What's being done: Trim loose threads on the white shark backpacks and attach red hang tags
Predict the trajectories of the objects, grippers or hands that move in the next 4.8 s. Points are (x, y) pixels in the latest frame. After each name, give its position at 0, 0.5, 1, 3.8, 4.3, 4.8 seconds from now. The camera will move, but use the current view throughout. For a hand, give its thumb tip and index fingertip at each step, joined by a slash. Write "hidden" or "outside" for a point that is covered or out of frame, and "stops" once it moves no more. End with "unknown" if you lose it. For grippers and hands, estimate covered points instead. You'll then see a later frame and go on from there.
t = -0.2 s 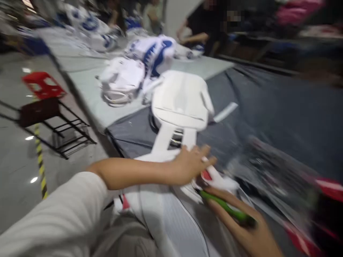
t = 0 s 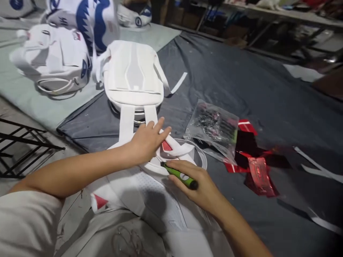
green thread trimmer: (180, 175) (176, 174) (171, 171) (165, 174) (155, 167) (145, 165)
white shark backpack: (155, 189) (154, 190) (153, 188) (145, 178) (153, 189) (151, 184)
left hand: (155, 149)/(170, 127) (154, 149)/(168, 126) (154, 148)/(169, 126) (135, 149)/(152, 117) (136, 146)/(150, 117) (132, 145)/(138, 116)
right hand: (170, 174)/(165, 164) (168, 171)/(163, 163) (165, 171)/(160, 162) (151, 175)/(147, 164) (150, 165)/(146, 157) (142, 164)/(137, 155)

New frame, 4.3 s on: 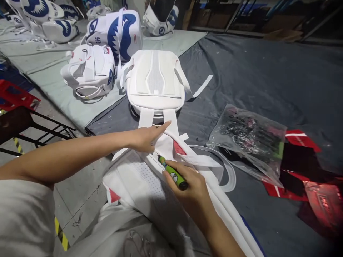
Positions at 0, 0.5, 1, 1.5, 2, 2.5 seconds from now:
green thread trimmer: (173, 173) (162, 170) stops
white shark backpack: (169, 196) (167, 191) (163, 190) (165, 190) (165, 191) (163, 188)
left hand: (153, 150)/(169, 122) (149, 149)/(157, 121) stops
right hand: (167, 171)/(164, 162) (158, 168)/(155, 158) (157, 166)/(152, 158) (157, 166)/(150, 157) (160, 169)/(148, 159) (158, 169)/(147, 161)

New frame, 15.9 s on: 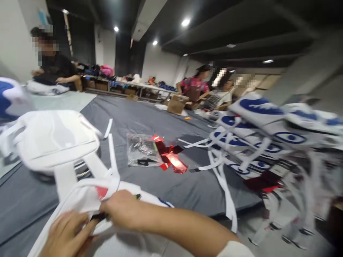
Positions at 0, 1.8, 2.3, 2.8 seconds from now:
green thread trimmer: (132, 198) (171, 212) hidden hidden
white shark backpack: (107, 232) (119, 221) (342, 183) (229, 161)
right hand: (111, 219)/(108, 216) (163, 218)/(156, 193) unknown

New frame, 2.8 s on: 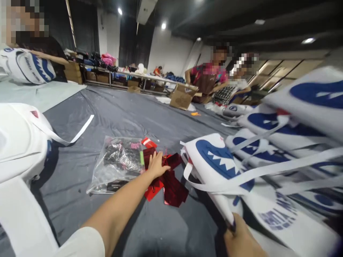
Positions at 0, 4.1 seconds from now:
white shark backpack: (249, 193) (262, 230)
white shark backpack: (19, 146) (60, 214)
bunch of red hang tags: (163, 177) (125, 165)
right hand: (231, 219)/(230, 211) outside

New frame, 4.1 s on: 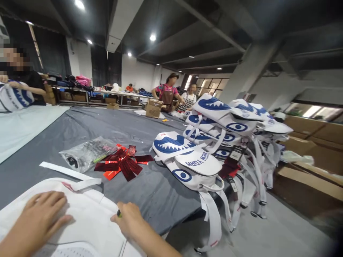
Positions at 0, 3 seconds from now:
green thread trimmer: (120, 212) (105, 187)
white shark backpack: (67, 225) outside
right hand: (111, 220)/(116, 212) (88, 193)/(97, 200)

